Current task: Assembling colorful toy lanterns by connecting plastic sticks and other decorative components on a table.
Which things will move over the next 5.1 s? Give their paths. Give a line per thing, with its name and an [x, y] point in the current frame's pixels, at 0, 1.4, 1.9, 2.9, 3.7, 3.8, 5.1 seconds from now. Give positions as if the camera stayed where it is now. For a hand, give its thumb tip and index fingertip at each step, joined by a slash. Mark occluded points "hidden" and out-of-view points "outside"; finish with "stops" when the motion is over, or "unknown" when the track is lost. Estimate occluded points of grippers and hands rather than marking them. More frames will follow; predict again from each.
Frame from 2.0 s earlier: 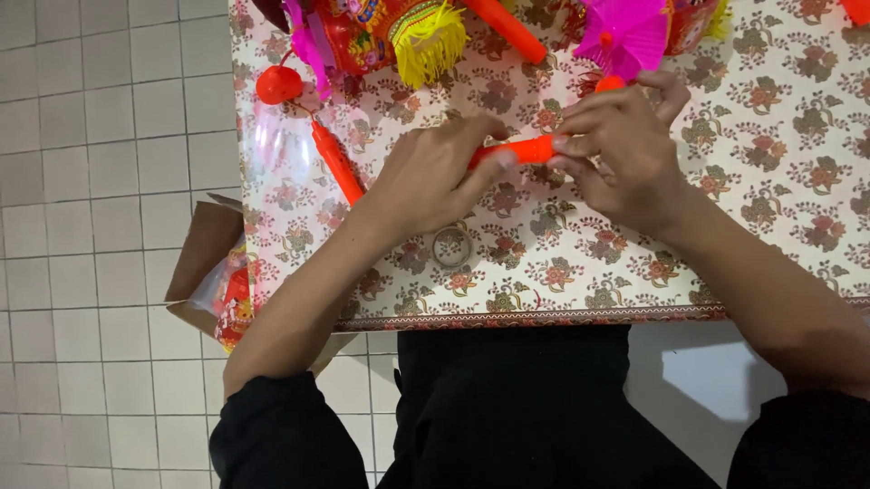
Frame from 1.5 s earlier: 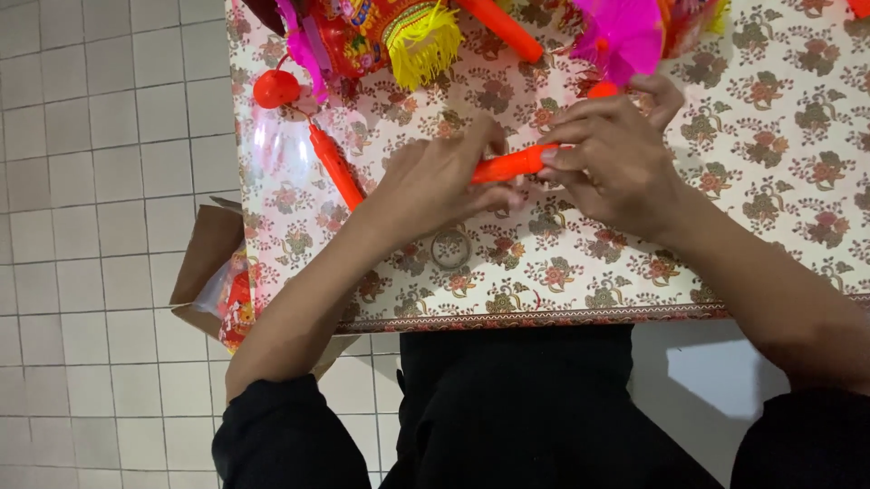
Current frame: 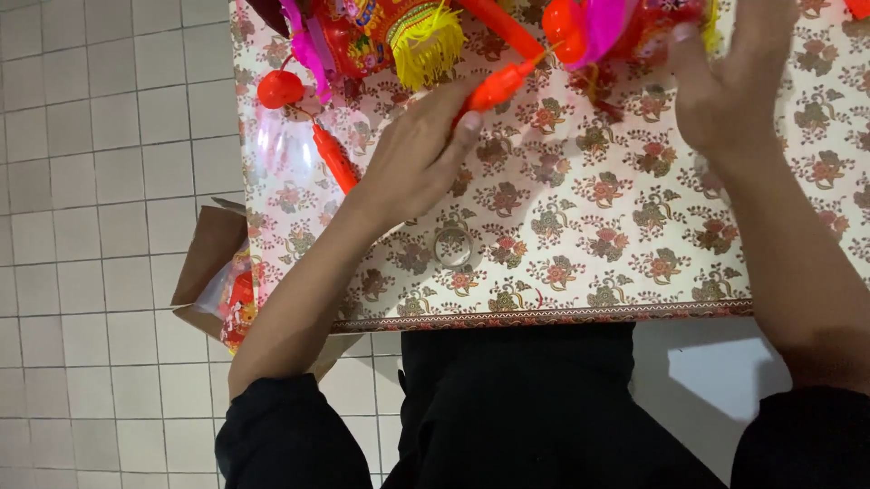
red toy lantern with pink roof: [639, 24] [611, 51] [622, 44] [611, 36] [596, 40] stops
orange plastic handle tube: [478, 101] [493, 132] [454, 94] [489, 151] [507, 174] [506, 176] [504, 166]
orange handle cap: [514, 76] [537, 117] [472, 34] [531, 144] [544, 171] [542, 172] [541, 164]
left hand: [478, 118]/[486, 95] [490, 134]/[502, 138] [443, 93]/[482, 84] [482, 166]/[490, 149] [509, 180]/[495, 179] [508, 178]/[489, 192] [525, 187]/[507, 148]
right hand: [672, 26]/outside [575, 113]/outside [674, 43]/outside [596, 80]/outside [536, 159]/[548, 156] [537, 163]/[543, 158] [538, 154]/[563, 163]

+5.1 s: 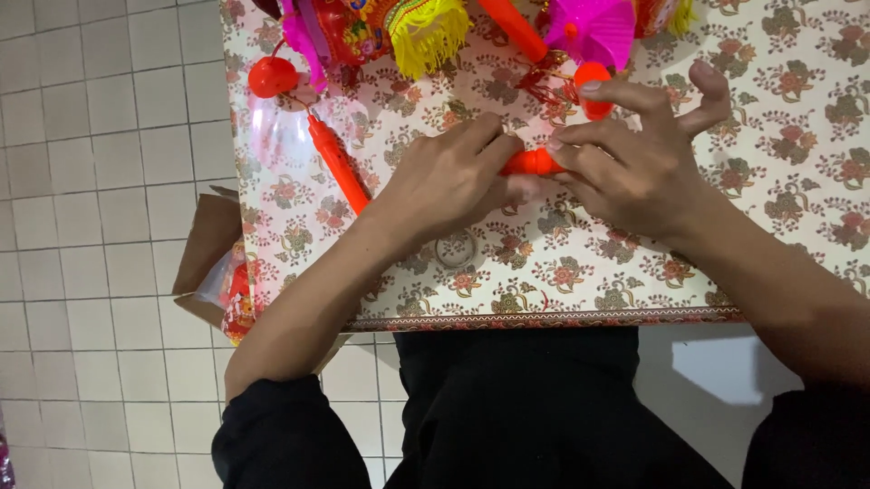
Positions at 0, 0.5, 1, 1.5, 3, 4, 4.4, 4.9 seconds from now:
orange plastic handle tube: [511, 163] [511, 166] [518, 161] [516, 164] [467, 108] [469, 152] [483, 145] [452, 93]
orange handle cap: [551, 162] [547, 163] [543, 161] [539, 165] [517, 174] stops
blue and white battery: hidden hidden hidden hidden [490, 236] [460, 213] [460, 218] [461, 225]
left hand: [534, 187]/[514, 143] [532, 185]/[517, 150] [518, 174]/[510, 158] [520, 174]/[514, 160] [485, 111]/[498, 99] [496, 164]/[502, 137] [511, 172]/[517, 161] [468, 98]/[467, 76]
right hand: [548, 150]/[575, 161] [544, 150]/[566, 165] [529, 164]/[559, 160] [527, 159]/[556, 167] [520, 241]/[516, 232] [494, 229]/[490, 223] [522, 196]/[514, 162] [539, 168]/[531, 146]

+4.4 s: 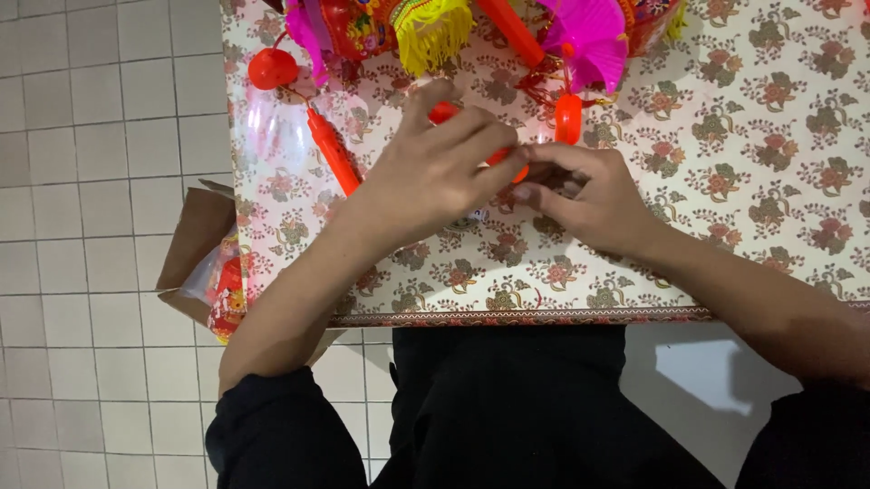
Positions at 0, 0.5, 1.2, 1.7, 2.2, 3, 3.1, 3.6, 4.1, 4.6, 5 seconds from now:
orange plastic handle tube: [483, 141] [455, 89] [472, 111] [480, 143] [505, 161] [499, 155] [492, 151] [494, 146] stops
orange handle cap: [516, 171] [516, 171] [516, 171] [527, 160] [542, 161] [545, 158] [545, 157] [552, 149] [556, 142] stops
blue and white battery: hidden [528, 142] [469, 209] stops
left hand: [509, 169]/[516, 157] [470, 94]/[470, 72] [486, 118]/[488, 90] [501, 158]/[494, 134] [516, 179]/[515, 154] [528, 176]/[510, 126] [523, 175]/[473, 145] [525, 164]/[491, 122] [511, 152]/[493, 132] [511, 152]/[499, 127] [511, 145]/[501, 124]
right hand: [518, 194]/[511, 160] [535, 166]/[528, 144] [508, 211]/[497, 199] [518, 174]/[525, 148] [537, 174]/[539, 155] [533, 174]/[546, 155] [530, 173]/[547, 155] [544, 155]/[555, 146] [550, 159]/[566, 140] [554, 157]/[567, 140] [555, 153]/[568, 133]

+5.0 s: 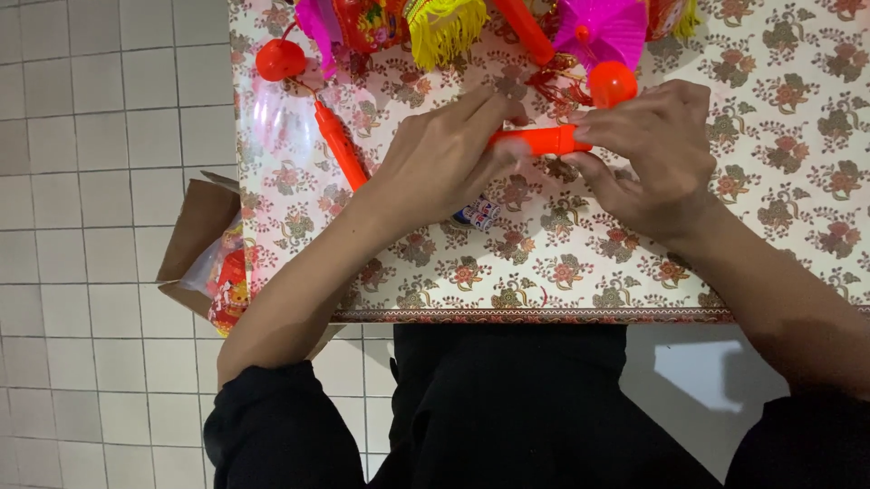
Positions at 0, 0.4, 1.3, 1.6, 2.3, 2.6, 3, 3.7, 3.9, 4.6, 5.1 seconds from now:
red toy lantern with pink roof: [625, 26] [625, 26] [625, 26] [616, 44] [569, 97] [577, 93] [550, 105] [557, 107] [555, 107] [536, 103] [545, 102]
orange plastic handle tube: [510, 141] [505, 141] [519, 147] [521, 143] [447, 75] [459, 85] [458, 86] [476, 110] [479, 109] [439, 74] [443, 78]
orange handle cap: [572, 139] [565, 142] [568, 149] [566, 168] [436, 21] [452, 53] [430, 46] [474, 85] [474, 76] [410, 23] [410, 34]
left hand: [526, 144]/[515, 122] [527, 157]/[505, 128] [525, 149]/[520, 133] [493, 129]/[517, 116] [493, 109]/[486, 48] [530, 139]/[495, 54] [536, 162]/[492, 73] [553, 183]/[489, 70] [557, 194]/[498, 63] [526, 134]/[462, 43] [515, 183]/[466, 67]
right hand: [568, 152]/[581, 132] [558, 158]/[574, 145] [577, 154]/[582, 153] [590, 189]/[606, 172] [558, 146]/[596, 49] [606, 142]/[622, 47] [556, 187]/[599, 80] [617, 116]/[616, 113] [609, 128]/[614, 104] [609, 113]/[608, 105] [607, 138]/[589, 172]

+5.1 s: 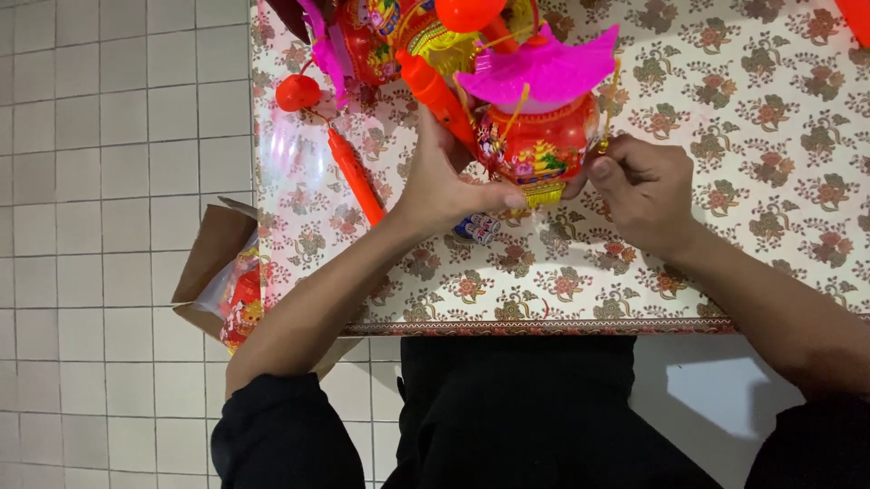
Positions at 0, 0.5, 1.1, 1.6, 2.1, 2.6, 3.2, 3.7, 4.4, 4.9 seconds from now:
red toy lantern with pink roof: [537, 125] [521, 140] [535, 164] [519, 103] [560, 115] [558, 113] [531, 93] [571, 117] [573, 132] [575, 143]
orange plastic handle tube: [443, 106] [416, 95] [436, 118] [422, 106] [449, 148] [448, 156] [421, 131] [462, 150] [401, 112] [417, 111]
orange handle cap: [413, 69] [380, 56] [408, 81] [383, 72] [418, 127] [418, 136] [380, 95] [445, 124] [391, 73] [398, 68]
left hand: [511, 199]/[464, 96] [494, 197]/[460, 75] [493, 221]/[482, 100] [514, 176]/[463, 84] [507, 160]/[469, 140] [520, 167]/[468, 149] [496, 147]/[445, 128] [520, 160]/[498, 161] [454, 112]/[436, 111] [486, 141]/[455, 105]
right hand: [594, 156]/[581, 188] [582, 197]/[572, 180] [578, 176]/[571, 180] [600, 174]/[614, 126] [595, 161]/[624, 113] [580, 181]/[594, 169] [587, 167]/[599, 139] [557, 190]/[640, 103] [567, 196]/[641, 102] [587, 206]/[651, 109]

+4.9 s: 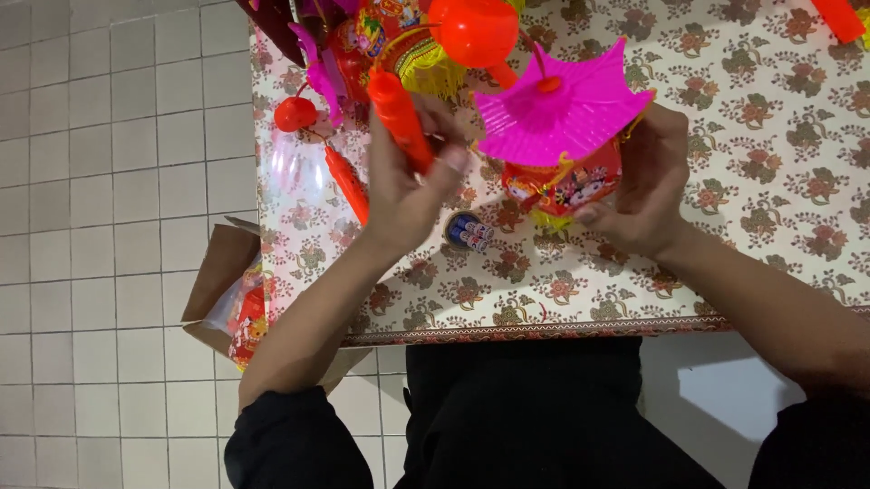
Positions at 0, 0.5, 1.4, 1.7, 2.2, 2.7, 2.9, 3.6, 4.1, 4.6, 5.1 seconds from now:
red toy lantern with pink roof: [561, 149] [610, 125] [546, 150] [509, 112] [478, 104] [468, 89] [447, 79] [455, 89] [509, 128] [455, 98] [503, 123]
orange plastic handle tube: [404, 126] [460, 150] [443, 141] [399, 113] [374, 101] [362, 103] [340, 98] [344, 101] [408, 132] [355, 110] [398, 130]
orange handle cap: [383, 87] [453, 115] [419, 123] [363, 84] [333, 69] [319, 71] [295, 68] [311, 78] [377, 108] [321, 88] [369, 108]
left hand: [470, 151]/[439, 119] [516, 180]/[500, 156] [524, 216]/[484, 131] [489, 173]/[434, 108] [444, 150]/[405, 86] [440, 149]/[399, 94] [424, 143]/[377, 76] [438, 141]/[387, 77] [499, 192]/[443, 106] [443, 164]/[389, 90] [490, 191]/[435, 109]
right hand: [574, 209]/[628, 114] [631, 173]/[673, 90] [560, 218]/[598, 113] [546, 189]/[569, 147] [537, 225]/[533, 216] [538, 200]/[552, 225] [544, 199]/[546, 197] [551, 204]/[547, 193] [549, 199]/[530, 199] [546, 197]/[540, 201] [546, 203]/[534, 196]

